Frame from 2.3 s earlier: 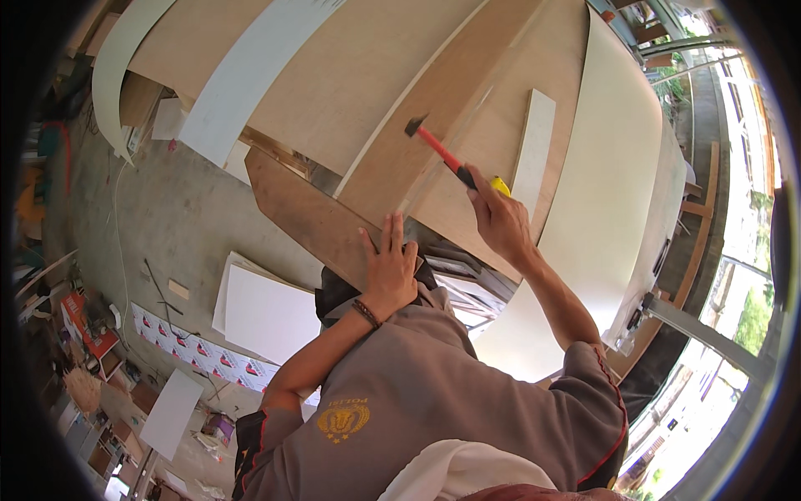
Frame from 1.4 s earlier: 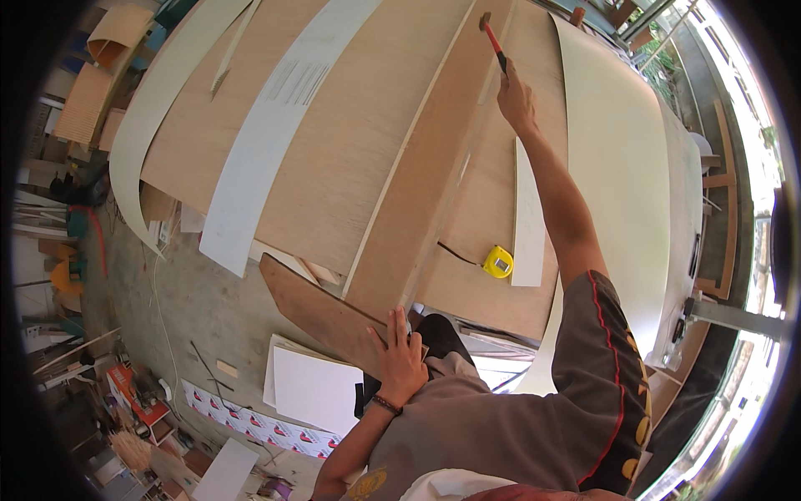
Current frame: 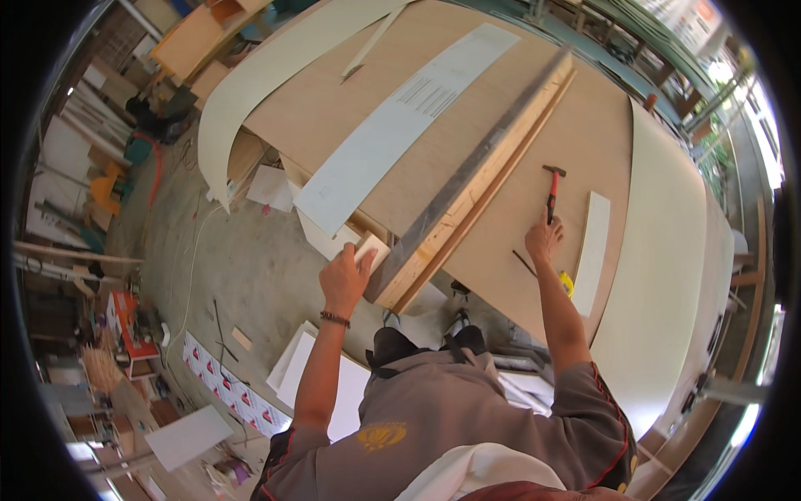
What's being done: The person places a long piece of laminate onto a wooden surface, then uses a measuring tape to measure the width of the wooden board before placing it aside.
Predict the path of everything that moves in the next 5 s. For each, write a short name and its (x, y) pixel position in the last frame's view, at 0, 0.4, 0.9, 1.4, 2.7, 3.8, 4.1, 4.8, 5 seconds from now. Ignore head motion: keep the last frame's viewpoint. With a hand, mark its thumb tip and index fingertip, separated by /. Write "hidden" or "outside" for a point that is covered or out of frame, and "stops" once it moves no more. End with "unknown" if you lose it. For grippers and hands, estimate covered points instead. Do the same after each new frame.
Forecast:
red and black hammer: (552, 195) (552, 203) (552, 203) (553, 200) (543, 211) stops
yellow tape measure: (566, 284) (566, 284) (570, 294) (567, 291) (557, 292) (486, 383) (467, 396) (476, 387) (486, 384)
long wooden guide fence with crosspiece: (482, 175) (476, 179) (476, 176) (496, 176) (493, 191) (500, 179) stops
left hand: (372, 253)/(354, 255) (376, 247)/(362, 247) (385, 265)/(373, 257) (400, 257)/(381, 251) (370, 223)/(355, 205) (431, 230)/(421, 218) (441, 238)/(430, 226) stops
right hand: (537, 225)/(548, 207) (531, 277)/(536, 272) (554, 294)/(566, 293) (541, 223)/(547, 215) (547, 294)/(569, 290) (490, 377)/(482, 391) (471, 391)/(465, 402) (481, 382)/(473, 391) (494, 382)/(483, 389)

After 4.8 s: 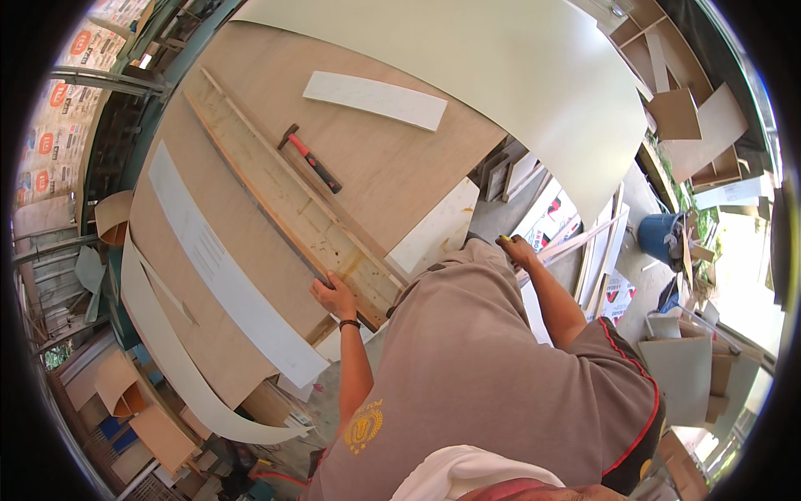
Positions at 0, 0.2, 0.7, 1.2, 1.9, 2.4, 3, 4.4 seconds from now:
yellow tape measure: (506, 242) (505, 231) (484, 203) (406, 256) (471, 204) (508, 160) (444, 198) (448, 193)
left hand: (330, 272)/(317, 278) (330, 273)/(318, 278) (344, 264)/(334, 261) (384, 267)/(394, 264) (254, 350)/(256, 344) (239, 374)/(245, 366) (330, 283)/(339, 270) (315, 293)/(321, 280)
right hand: (498, 240)/(509, 245) (501, 227)/(509, 236) (475, 202)/(481, 191) (404, 275)/(396, 251) (478, 221)/(442, 207) (521, 171)/(487, 163) (453, 212)/(419, 202) (447, 207)/(413, 197)

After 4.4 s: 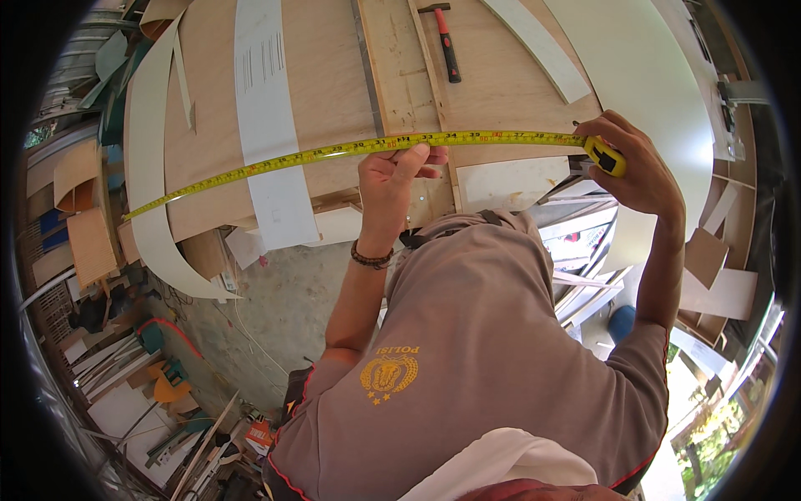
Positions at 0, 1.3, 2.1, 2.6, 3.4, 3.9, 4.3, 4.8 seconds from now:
left hand: (418, 146)/(431, 138) (437, 153)/(447, 150) (438, 153)/(447, 148) (441, 154)/(452, 150) (442, 158)/(453, 154) stops

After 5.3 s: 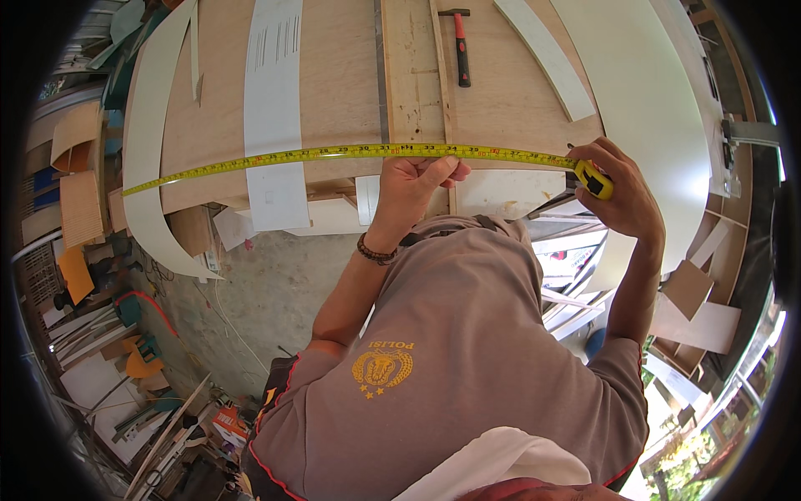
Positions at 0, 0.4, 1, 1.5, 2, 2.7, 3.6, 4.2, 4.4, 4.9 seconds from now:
yellow tape measure: (593, 180) (594, 180) (594, 182) (594, 183) (593, 186) (560, 203) (425, 250) (411, 211) (410, 190) (380, 170)
right hand: (585, 190)/(574, 159) (585, 190)/(574, 159) (586, 191)/(574, 161) (586, 191)/(574, 161) (584, 195)/(573, 164) (556, 212)/(542, 182) (441, 257)/(411, 228) (423, 220)/(394, 197) (425, 200)/(396, 179) (393, 184)/(369, 163)

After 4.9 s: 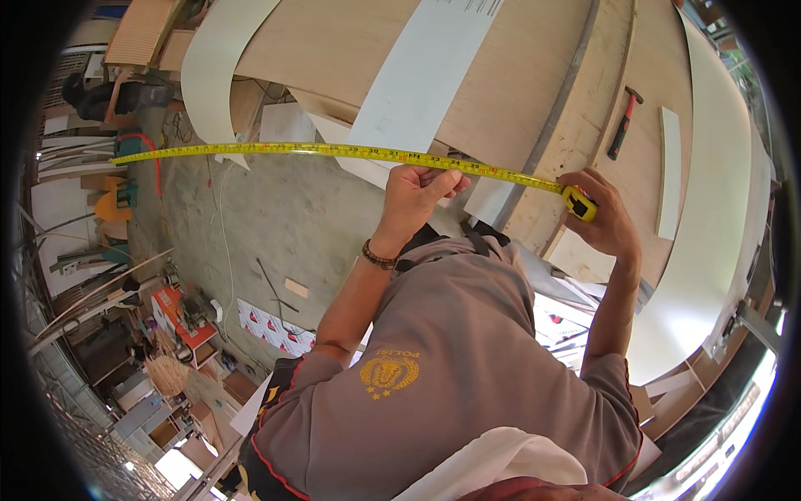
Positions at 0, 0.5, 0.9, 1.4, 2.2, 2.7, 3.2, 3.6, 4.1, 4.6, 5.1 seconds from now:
yellow tape measure: (579, 203) (451, 158) (351, 145) (388, 101) (439, 113) (416, 112) (326, 126) (289, 134) (252, 48) outside outside
long wooden guide fence with crosspiece: (591, 104) (591, 104) (591, 104) (591, 104) (591, 104) (591, 104) (591, 104) (591, 104) (591, 104) (591, 104) (591, 77)
left hand: (452, 173)/(460, 170) (344, 130)/(354, 127) (278, 116)/(287, 113) (293, 97)/(302, 90) unknown
right hand: (569, 215)/(562, 185) (452, 176)/(446, 143) (361, 166)/(359, 130) (399, 123)/(387, 90) (432, 127)/(420, 93) (424, 133)/(413, 100) (327, 127)/(358, 90) (436, 18)/(434, 22) (479, 32)/(473, 35) (517, 35)/(508, 37) (552, 148)/(573, 160)

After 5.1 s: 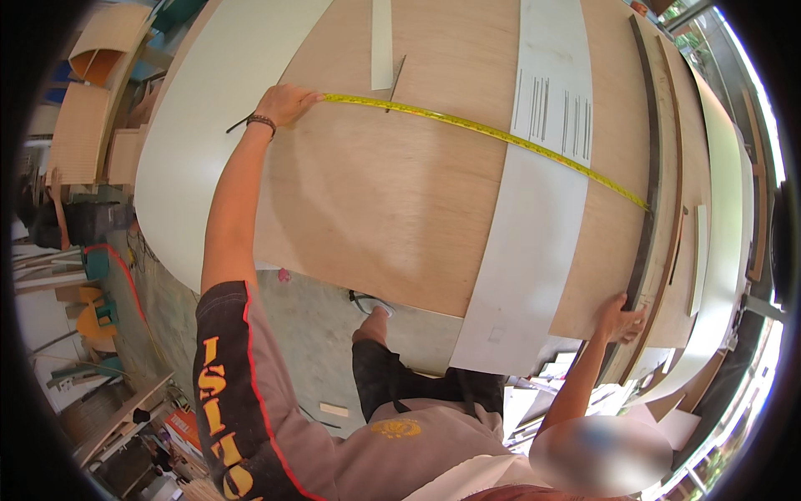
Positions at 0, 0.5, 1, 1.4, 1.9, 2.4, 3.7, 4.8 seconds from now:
yellow tape measure: (304, 98) (333, 101) (369, 109) (370, 102) (310, 92) (321, 88) (317, 93) (307, 96)
long wooden guide fence with crosspiece: (663, 213) (671, 210) (682, 227) (689, 212) (689, 212) (693, 201) (689, 195) (699, 256)
left hand: (320, 95)/(309, 99) (347, 100)/(332, 107) (384, 107)/(362, 113) (384, 102)/(366, 106) (317, 95)/(306, 99) (327, 88)/(309, 97) (332, 88)/(312, 98) (323, 92)/(314, 95)
right hand: (629, 294)/(645, 301) (639, 291)/(647, 302) (657, 275)/(668, 286) (626, 181)/(624, 190) (632, 188)/(627, 193) (659, 309)/(667, 319) (664, 299)/(672, 315) (660, 296)/(668, 305)

